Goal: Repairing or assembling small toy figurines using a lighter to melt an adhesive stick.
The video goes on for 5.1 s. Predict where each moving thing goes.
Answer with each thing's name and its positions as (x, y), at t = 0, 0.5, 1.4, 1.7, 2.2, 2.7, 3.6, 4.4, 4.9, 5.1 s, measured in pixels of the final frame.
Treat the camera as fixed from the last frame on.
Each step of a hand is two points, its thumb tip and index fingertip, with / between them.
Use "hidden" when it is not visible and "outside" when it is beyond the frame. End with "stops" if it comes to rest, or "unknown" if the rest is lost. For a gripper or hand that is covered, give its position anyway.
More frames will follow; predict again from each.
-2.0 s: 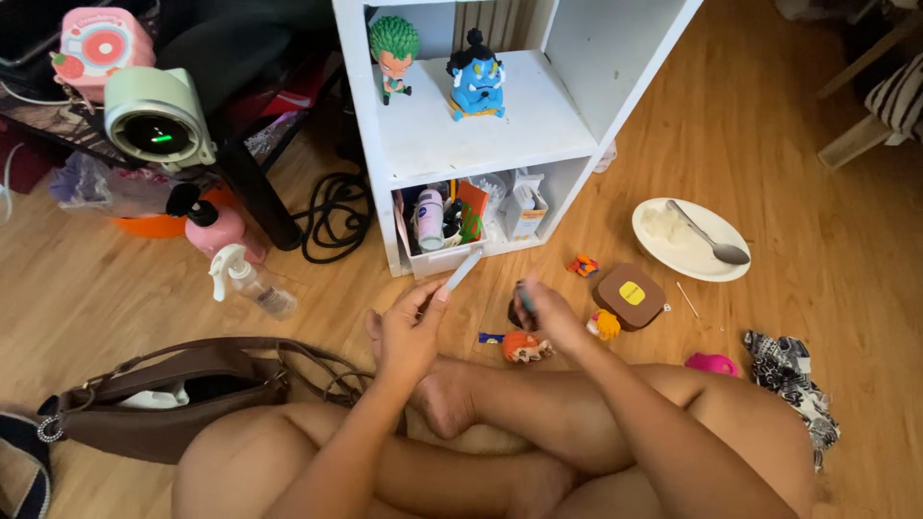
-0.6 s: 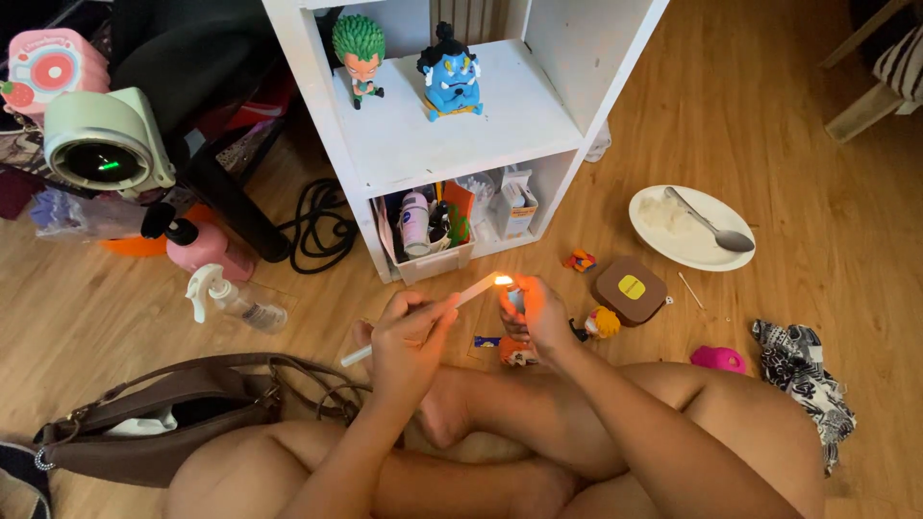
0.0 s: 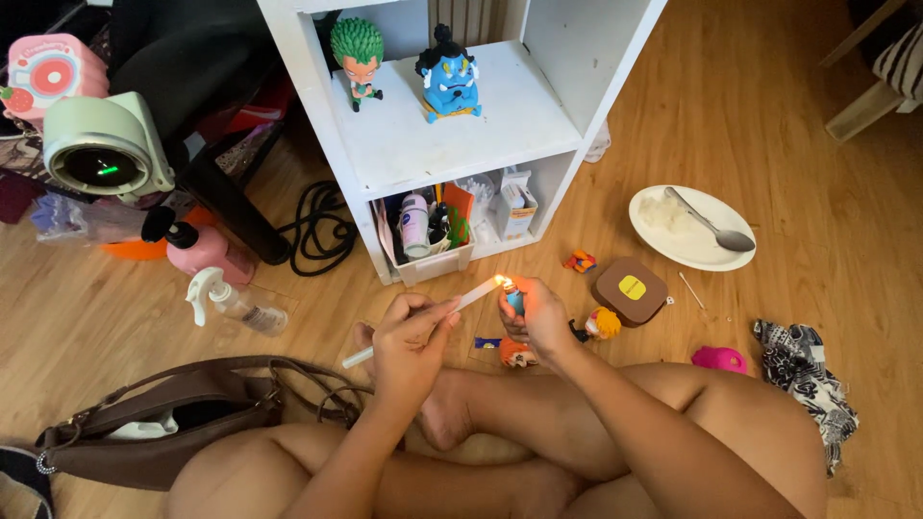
blue lighter: (515, 301) (520, 301) (517, 299) (517, 299) (519, 300) (528, 284) (578, 254) (571, 250) stops
figurine with long orange hair: (518, 353) (518, 353) (518, 353) (518, 353) (518, 353) (518, 353) (537, 264) (523, 268) stops
left hand: (456, 318)/(453, 297) (454, 318)/(453, 297) (456, 318)/(455, 296) (455, 318)/(454, 296) (455, 318)/(454, 296) (453, 316)/(452, 294) (436, 311)/(434, 290) (443, 315)/(443, 294) stops
right hand: (521, 280)/(517, 313) (522, 277)/(521, 311) (522, 281)/(520, 313) (523, 279)/(521, 312) (520, 279)/(521, 313) (549, 253)/(526, 295) (562, 246)/(540, 244) (553, 248)/(538, 248) stops

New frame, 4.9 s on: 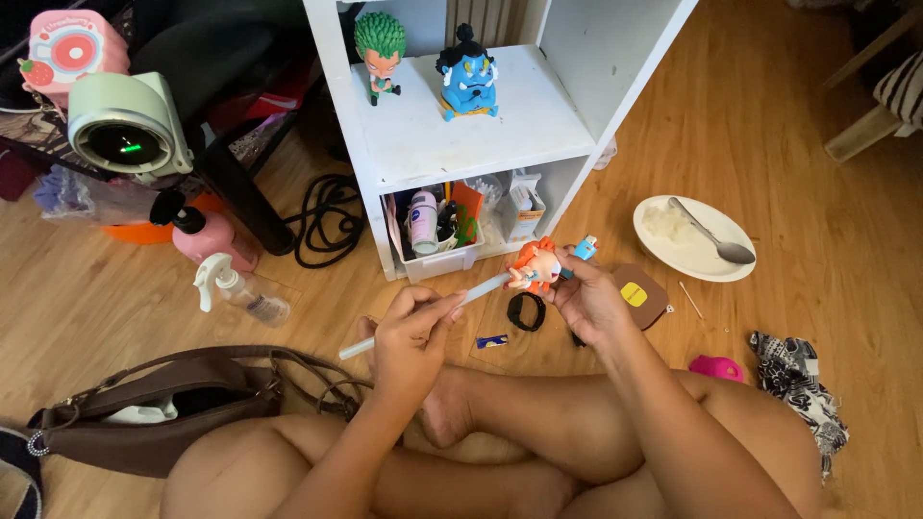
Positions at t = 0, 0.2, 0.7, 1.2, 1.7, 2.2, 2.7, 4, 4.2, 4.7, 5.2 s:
translucent glue stick: (424, 314) (424, 315) (423, 315) (420, 316) (420, 317) (423, 321) (431, 327) (413, 315) (411, 315) (405, 313) (426, 313)
left hand: (456, 314)/(460, 290) (456, 312)/(460, 290) (455, 316)/(461, 293) (446, 319)/(462, 297) (449, 317)/(461, 296) (452, 315)/(457, 295) (447, 306)/(450, 295) (452, 309)/(451, 296) (451, 310)/(451, 299) (440, 310)/(447, 293) (443, 302)/(442, 285)
right hand: (563, 250)/(554, 250) (563, 250)/(556, 251) (564, 253)/(561, 250) (565, 251)/(560, 251) (567, 249)/(571, 253) stops

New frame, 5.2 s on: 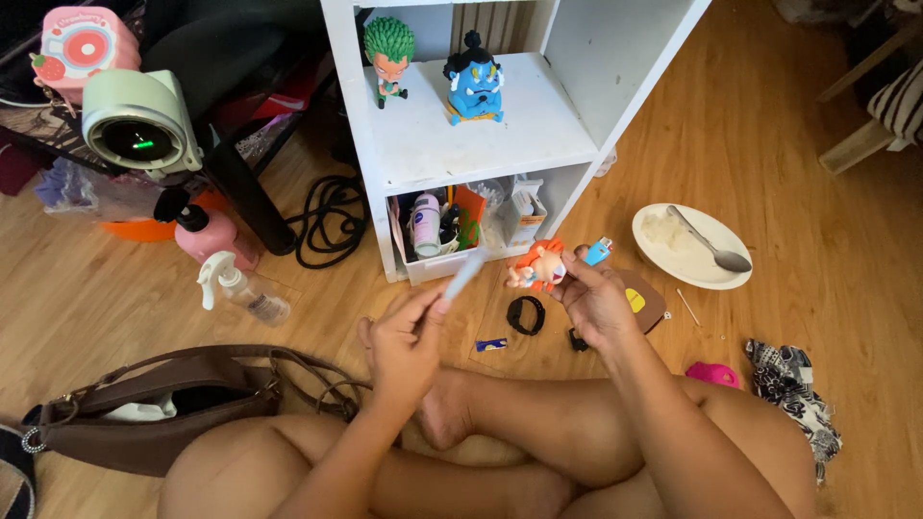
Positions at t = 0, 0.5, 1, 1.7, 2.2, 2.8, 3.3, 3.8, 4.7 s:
translucent glue stick: (428, 314) (433, 328) (430, 308) (448, 341) (421, 335) (394, 303) (435, 334) (449, 359) (456, 349)
blue lighter: (596, 254) (613, 248) (616, 244) (619, 245) (705, 154) (644, 246) (704, 242) (711, 261) (721, 253)
figurine with long orange hair: (538, 267) (551, 258) (556, 261) (560, 259) (622, 147) (562, 268) (605, 265) (607, 282) (620, 274)
left hand: (445, 304)/(444, 287) (463, 333)/(467, 302) (450, 312)/(445, 288) (456, 356)/(471, 342) (420, 313)/(445, 289) (424, 292)/(422, 263) (465, 340)/(470, 308) (472, 371)/(484, 355) (469, 349)/(480, 336)
right hand: (569, 254)/(574, 255) (584, 247)/(593, 248) (586, 250)/(597, 246) (589, 250)/(601, 248) (637, 161)/(683, 145) (584, 276)/(619, 249) (628, 274)/(670, 247) (631, 293)/(674, 260) (647, 279)/(687, 252)

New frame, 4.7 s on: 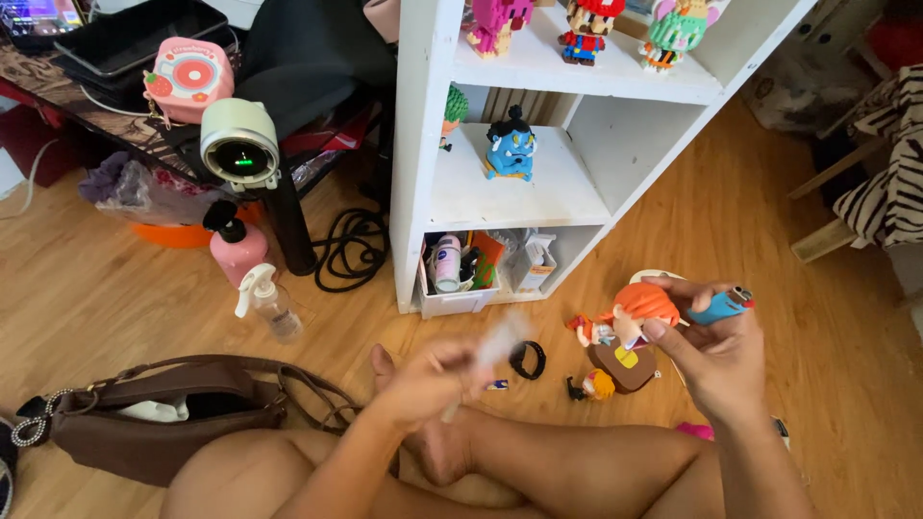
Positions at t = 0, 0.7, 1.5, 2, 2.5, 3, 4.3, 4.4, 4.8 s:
translucent glue stick: (473, 372) (417, 319) (452, 346) (467, 360) (408, 334) (433, 342) (435, 332) stops
blue lighter: (718, 307) (707, 246) (702, 295) (718, 299) (666, 275) (610, 116) hidden hidden hidden
figurine with long orange hair: (632, 317) (627, 253) (613, 312) (622, 313) (604, 285) (583, 125) (562, 128) stops
left hand: (486, 373)/(496, 363) (433, 306)/(431, 284) (481, 343)/(486, 317) (502, 363)/(514, 333) (430, 315)/(433, 303) (456, 339)/(445, 311) (456, 330)/(452, 306) stops
right hand: (654, 323)/(690, 304) (646, 262)/(685, 243) (631, 326)/(674, 295) (644, 328)/(686, 298) (607, 298)/(644, 281) (589, 124)/(599, 102) (563, 109)/(565, 102) (563, 112)/(565, 104) (558, 113)/(560, 103)

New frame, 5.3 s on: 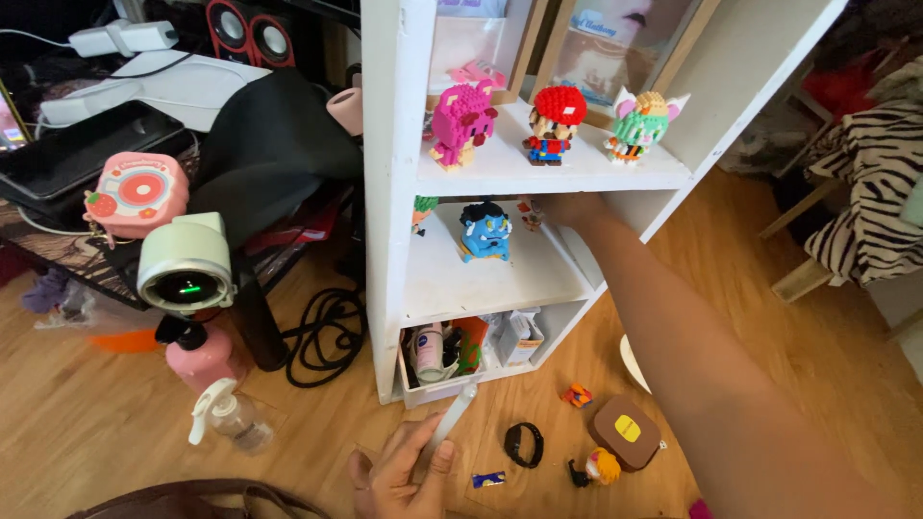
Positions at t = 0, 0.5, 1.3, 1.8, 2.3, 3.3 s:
right hand: (531, 196)/(532, 183) (526, 189)/(528, 182) (527, 193)/(530, 183) (531, 222)/(528, 197) (530, 221)/(530, 186) (562, 278)/(578, 249)

